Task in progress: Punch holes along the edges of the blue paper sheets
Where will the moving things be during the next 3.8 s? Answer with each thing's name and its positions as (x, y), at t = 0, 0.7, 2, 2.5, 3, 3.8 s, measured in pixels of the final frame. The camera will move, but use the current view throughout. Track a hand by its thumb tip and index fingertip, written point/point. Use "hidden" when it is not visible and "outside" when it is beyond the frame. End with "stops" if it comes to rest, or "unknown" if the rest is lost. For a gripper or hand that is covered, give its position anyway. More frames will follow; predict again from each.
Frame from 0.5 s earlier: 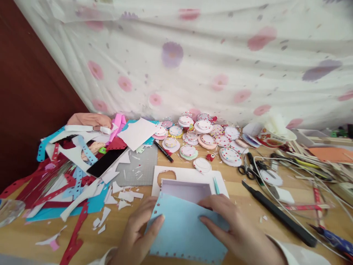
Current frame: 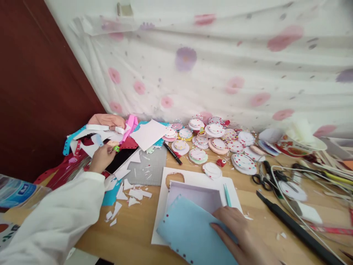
light blue paper sheet with punched edges: (196, 234) (197, 242) (205, 247) (187, 225) (183, 223) (184, 228)
small green craft punch: (117, 146) (118, 141) (216, 198) (205, 180) (196, 184) (194, 188)
right hand: (215, 226)/(214, 230) (216, 232)/(216, 241) (219, 208)/(220, 193) (207, 183)/(199, 178) (195, 189)/(191, 185) (192, 189)/(194, 194)

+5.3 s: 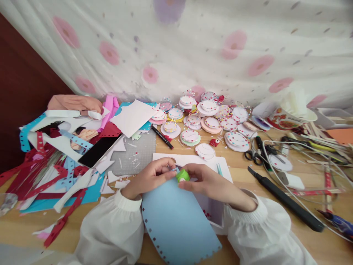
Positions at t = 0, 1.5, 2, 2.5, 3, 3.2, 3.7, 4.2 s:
left hand: (179, 172)/(176, 172) (176, 176)/(176, 173) (184, 190)/(184, 172) (180, 183)/(181, 170) (178, 176)/(176, 173) stops

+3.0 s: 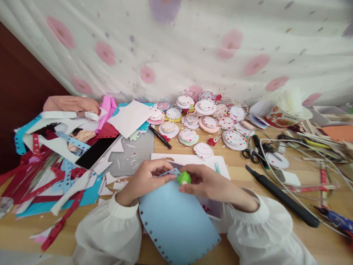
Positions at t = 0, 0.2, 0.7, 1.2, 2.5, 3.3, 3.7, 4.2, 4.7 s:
light blue paper sheet with punched edges: (176, 219) (176, 219) (177, 218) (177, 218) (177, 218) (177, 218) (177, 218) (181, 221) (184, 223)
small green craft punch: (184, 179) (185, 179) (184, 178) (184, 180) (183, 179) (183, 178) (183, 179) (183, 182) (189, 185)
left hand: (175, 176)/(174, 173) (175, 176)/(174, 173) (175, 174)/(174, 173) (175, 176)/(174, 174) (174, 175)/(175, 174) (174, 175)/(175, 173) (177, 184)/(177, 167) (184, 199)/(183, 172) (180, 192)/(182, 182)
right hand: (179, 189)/(180, 182) (178, 189)/(178, 182) (178, 189)/(178, 182) (179, 190)/(178, 177) (178, 191)/(176, 180) (177, 187)/(177, 182) (177, 189)/(177, 183) (180, 189)/(174, 182) (186, 196)/(183, 188)

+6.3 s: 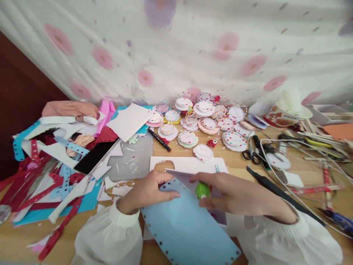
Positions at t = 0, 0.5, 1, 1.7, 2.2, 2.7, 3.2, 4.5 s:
small green craft punch: (202, 191) (196, 188) (192, 184) (190, 189) (189, 190) (188, 188) (187, 194) (193, 186)
left hand: (179, 194)/(164, 192) (179, 190)/(172, 194) (179, 189)/(171, 193) (178, 187)/(168, 193) (177, 186)/(173, 192) (177, 185)/(169, 192) (178, 196)/(179, 186) (180, 192)/(175, 191)
right hand: (201, 202)/(192, 187) (192, 201)/(190, 189) (189, 196)/(185, 183) (185, 202)/(186, 191) (182, 202)/(188, 192) (182, 201)/(189, 191) (182, 205)/(186, 195) (189, 195)/(187, 190)

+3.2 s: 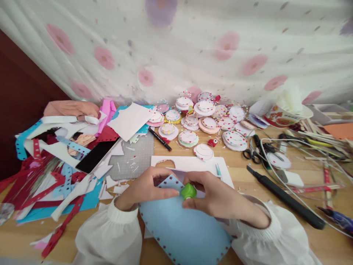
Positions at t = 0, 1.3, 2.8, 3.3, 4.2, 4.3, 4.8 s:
light blue paper sheet with punched edges: (183, 225) (187, 222) (187, 223) (187, 223) (176, 226) (184, 235) (161, 257)
small green craft punch: (188, 192) (193, 185) (200, 177) (196, 179) (251, 216) (245, 214) (217, 179)
left hand: (179, 194)/(180, 185) (181, 191)/(176, 190) (179, 190)/(173, 191) (179, 190)/(176, 190) (150, 197)/(148, 195) (151, 204)/(149, 201) (138, 240)/(136, 231)
right hand: (183, 203)/(187, 194) (190, 193)/(187, 189) (199, 169)/(191, 173) (195, 171)/(186, 175) (253, 228)/(236, 203) (243, 225)/(229, 204) (221, 172)/(203, 179)

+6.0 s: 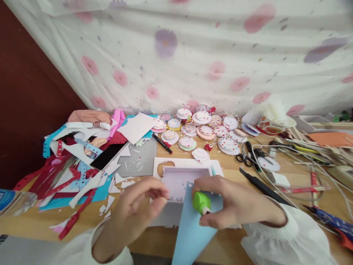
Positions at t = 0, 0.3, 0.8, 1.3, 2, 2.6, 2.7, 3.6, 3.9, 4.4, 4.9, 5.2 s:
light blue paper sheet with punched edges: (194, 227) (206, 244) (185, 218) (188, 214) (188, 217) stops
small green craft punch: (202, 203) (190, 211) (168, 175) (177, 177) (176, 180) (179, 187) (179, 188) (177, 188) (176, 187) stops
left hand: (166, 197)/(169, 195) (194, 208)/(186, 200) (165, 168)/(169, 172) (178, 170)/(180, 173) (179, 173)/(179, 178) (184, 186)/(182, 183) (185, 188)/(182, 185) (183, 191)/(180, 187) (182, 189)/(180, 189) (179, 191)/(177, 187) (181, 192)/(177, 186) (182, 190)/(177, 188)
right hand: (202, 223)/(200, 210) (183, 238)/(190, 212) (188, 194)/(185, 180) (187, 184)/(196, 195) (187, 187)/(198, 195) (185, 187)/(197, 196) (184, 188)/(197, 196) (191, 189)/(193, 195) (190, 186)/(190, 192) (186, 186)/(186, 192) (188, 185)/(187, 190) (189, 184)/(188, 189)

